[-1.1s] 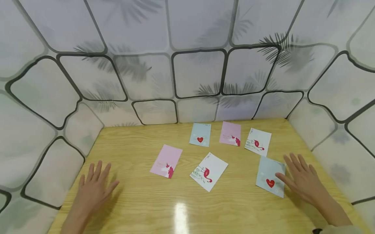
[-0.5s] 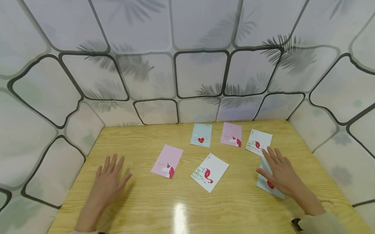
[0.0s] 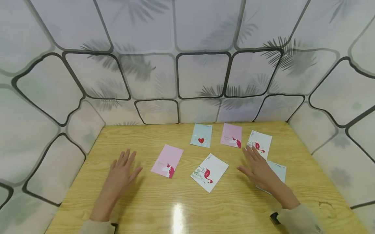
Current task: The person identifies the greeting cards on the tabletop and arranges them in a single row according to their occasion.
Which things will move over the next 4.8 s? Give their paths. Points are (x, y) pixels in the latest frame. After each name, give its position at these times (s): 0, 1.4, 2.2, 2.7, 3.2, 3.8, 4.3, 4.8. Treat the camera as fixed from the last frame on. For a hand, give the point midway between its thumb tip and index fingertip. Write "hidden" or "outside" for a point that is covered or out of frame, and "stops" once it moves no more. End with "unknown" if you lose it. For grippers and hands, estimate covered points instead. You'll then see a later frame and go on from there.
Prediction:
left hand: (139, 159) (161, 144) (165, 144) (168, 148) (168, 149) (168, 148) (166, 143) (160, 137)
right hand: (240, 157) (196, 148) (184, 149) (179, 157) (178, 158) (177, 157) (179, 154) (178, 146)

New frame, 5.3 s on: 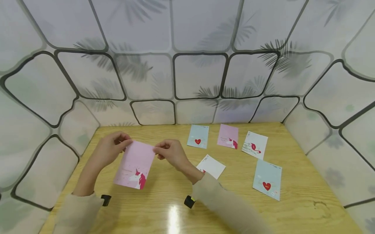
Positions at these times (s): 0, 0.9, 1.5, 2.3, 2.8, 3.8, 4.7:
pink unicorn greeting card: (135, 164) (108, 185) (110, 191) (112, 193) stops
left hand: (132, 141) (104, 161) (105, 169) (108, 173) (108, 174) (114, 158) (163, 131)
right hand: (154, 150) (127, 168) (127, 174) (130, 175) (130, 174) (156, 151) (213, 131)

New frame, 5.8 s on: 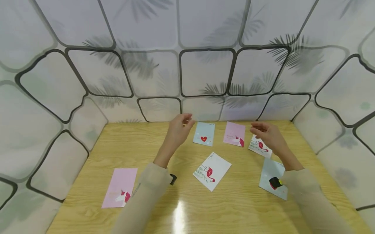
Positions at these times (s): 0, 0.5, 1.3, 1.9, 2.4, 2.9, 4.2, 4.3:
pink unicorn greeting card: (234, 134) (234, 134) (234, 134) (235, 135) (235, 134) (234, 132) (228, 145) (225, 148)
left hand: (193, 118) (206, 121) (222, 134) (225, 141) (224, 140) (224, 140) (218, 138) (216, 140)
right hand: (250, 127) (248, 130) (243, 130) (239, 131) (238, 131) (241, 123) (238, 129) (236, 133)

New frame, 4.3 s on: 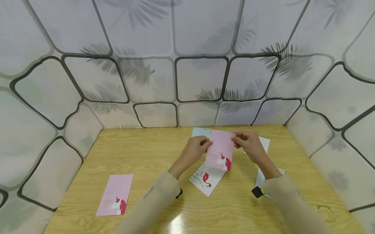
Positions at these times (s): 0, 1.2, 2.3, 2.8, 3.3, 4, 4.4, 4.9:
pink unicorn greeting card: (220, 150) (194, 176) (166, 188) (152, 180) (144, 178) (144, 186) stops
left hand: (211, 144) (185, 156) (158, 166) (146, 156) (140, 155) (140, 166) (139, 168) (138, 170)
right hand: (231, 136) (204, 160) (178, 168) (167, 160) (160, 159) (160, 168) stops

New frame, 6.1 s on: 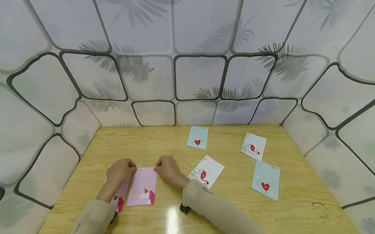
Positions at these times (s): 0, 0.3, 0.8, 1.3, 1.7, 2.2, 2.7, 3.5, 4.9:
left hand: (135, 169) (134, 166) (138, 158) (153, 152) (167, 148) (183, 148) (195, 151) (207, 153) (207, 159)
right hand: (156, 168) (155, 167) (174, 158) (202, 151) (214, 149) (226, 153) (229, 158) (222, 170) (216, 170)

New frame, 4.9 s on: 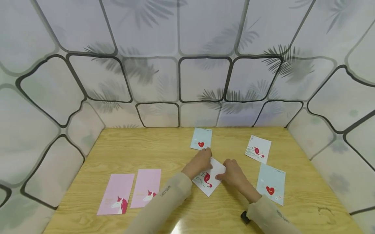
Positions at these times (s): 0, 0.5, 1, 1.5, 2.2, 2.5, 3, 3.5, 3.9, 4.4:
white flamingo greeting card: (209, 176) (211, 179) (213, 182) (212, 176) (196, 173) (188, 175) (180, 178) (178, 182) stops
left hand: (211, 161) (209, 161) (208, 161) (205, 156) (188, 151) (180, 152) (172, 155) (170, 160) (168, 162) (168, 163)
right hand: (220, 173) (222, 171) (224, 168) (226, 160) (210, 156) (202, 157) (194, 159) (190, 163) (187, 165) (186, 165)

